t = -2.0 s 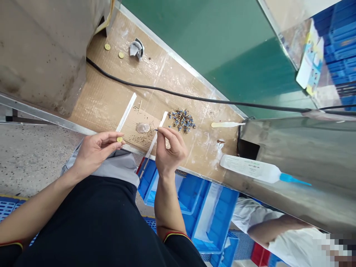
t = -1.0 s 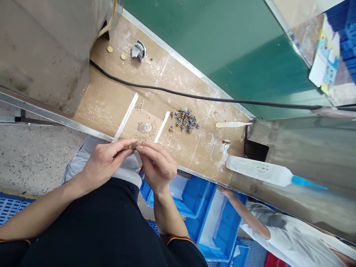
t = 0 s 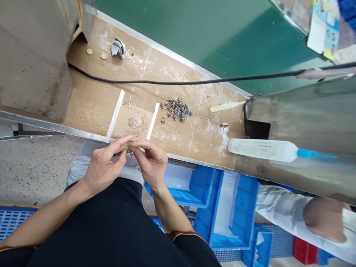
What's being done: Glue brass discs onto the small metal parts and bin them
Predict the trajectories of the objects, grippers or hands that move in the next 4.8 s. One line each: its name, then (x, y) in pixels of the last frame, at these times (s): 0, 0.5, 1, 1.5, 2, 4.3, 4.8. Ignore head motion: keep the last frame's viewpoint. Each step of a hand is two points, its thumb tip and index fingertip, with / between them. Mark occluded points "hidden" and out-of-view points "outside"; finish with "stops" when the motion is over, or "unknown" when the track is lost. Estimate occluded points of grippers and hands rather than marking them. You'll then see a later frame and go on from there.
small metal part: (130, 152) (139, 156) (176, 165) (170, 162) hidden hidden hidden
small metal part: (163, 120) (163, 120) (163, 120) (163, 120) (166, 116) (140, 124) (141, 125)
left hand: (125, 152)/(132, 136) (145, 154)/(139, 137) (150, 153)/(145, 134) (138, 147)/(130, 130) (103, 138)/(99, 126) unknown
right hand: (131, 147)/(129, 147) (139, 155)/(137, 153) (173, 163)/(173, 160) (170, 161)/(170, 161) (176, 123)/(171, 119) (144, 127)/(138, 126) (144, 126)/(138, 125)

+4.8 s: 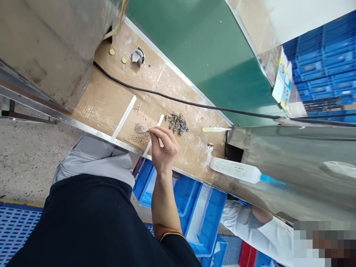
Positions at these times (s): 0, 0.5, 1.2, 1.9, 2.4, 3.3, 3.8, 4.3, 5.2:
small metal part: (147, 131) (149, 130) (136, 147) (136, 150) (133, 150) (131, 152) (134, 151) (132, 157) (143, 156)
brass disc: hidden (78, 139) (125, 147) (123, 146) (127, 149) (127, 152) (133, 151) (132, 154) (145, 155)
right hand: (153, 132)/(148, 131) (155, 131)/(149, 130) (141, 150)/(139, 149) (140, 151)/(141, 149) (138, 153)/(138, 151) (136, 154)/(135, 152) (135, 157)/(140, 156) (134, 159)/(140, 156) (148, 157)/(153, 154)

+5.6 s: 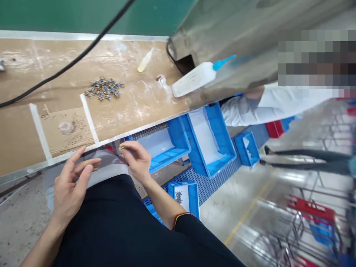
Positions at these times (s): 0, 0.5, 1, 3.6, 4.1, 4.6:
small metal part: (121, 149) (141, 142) hidden hidden hidden hidden
left hand: (92, 166)/(83, 147) (78, 165)/(65, 149) (60, 168)/(54, 155) unknown
right hand: (123, 149)/(122, 145) (137, 138)/(139, 139) (151, 135)/(149, 138) (72, 136)/(66, 137) (74, 136)/(62, 139) (70, 135)/(63, 137)

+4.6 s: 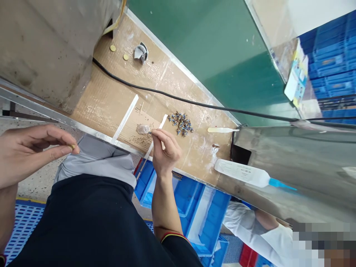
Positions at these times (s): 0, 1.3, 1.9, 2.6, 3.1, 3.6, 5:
small metal part: (150, 132) (137, 150) (134, 151) (131, 154) (136, 162) (141, 163) (166, 171)
brass disc: (73, 147) (130, 149) (129, 151) (129, 153) (134, 158) (139, 161) hidden
left hand: (73, 144)/(73, 144) (133, 151)/(141, 144) (131, 153)/(140, 146) (128, 155)/(139, 146) (130, 159)/(143, 144) (134, 159)/(150, 147) (146, 162)/(139, 144)
right hand: (155, 135)/(150, 132) (142, 153)/(141, 150) (139, 156)/(137, 153) (136, 163)/(131, 160) (138, 157)/(137, 156) (142, 158)/(141, 159) (167, 169)/(166, 171)

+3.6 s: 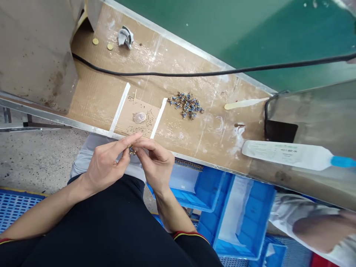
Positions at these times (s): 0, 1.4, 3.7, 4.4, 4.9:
small metal part: (133, 151) (179, 163) hidden hidden hidden
small metal part: hidden hidden (150, 119) (142, 120) (142, 121)
left hand: (127, 149)/(140, 133) (142, 150)/(137, 134) unknown
right hand: (134, 147)/(132, 146) (180, 160)/(179, 162) (154, 121)/(154, 119) (148, 122)/(142, 120) (147, 121)/(143, 120)

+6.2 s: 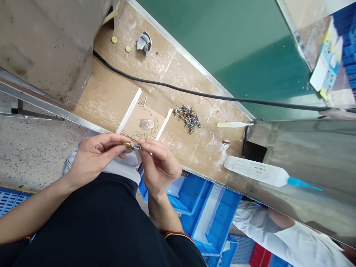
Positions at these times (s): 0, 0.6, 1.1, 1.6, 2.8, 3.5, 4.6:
small metal part: (136, 147) (137, 150) (133, 150) (133, 150) (132, 153) (137, 155) (182, 175)
brass disc: (127, 145) (128, 147) (128, 148) (129, 150) hidden (136, 152) hidden
left hand: (131, 146)/(132, 141) (135, 151)/(131, 143) (133, 151)/(132, 145) (130, 150)/(131, 146) (128, 149)/(134, 147) (129, 151)/(136, 148) (165, 171)/(158, 156)
right hand: (142, 148)/(141, 147) (141, 152)/(140, 151) (136, 154)/(136, 152) (136, 154)/(136, 153) unknown

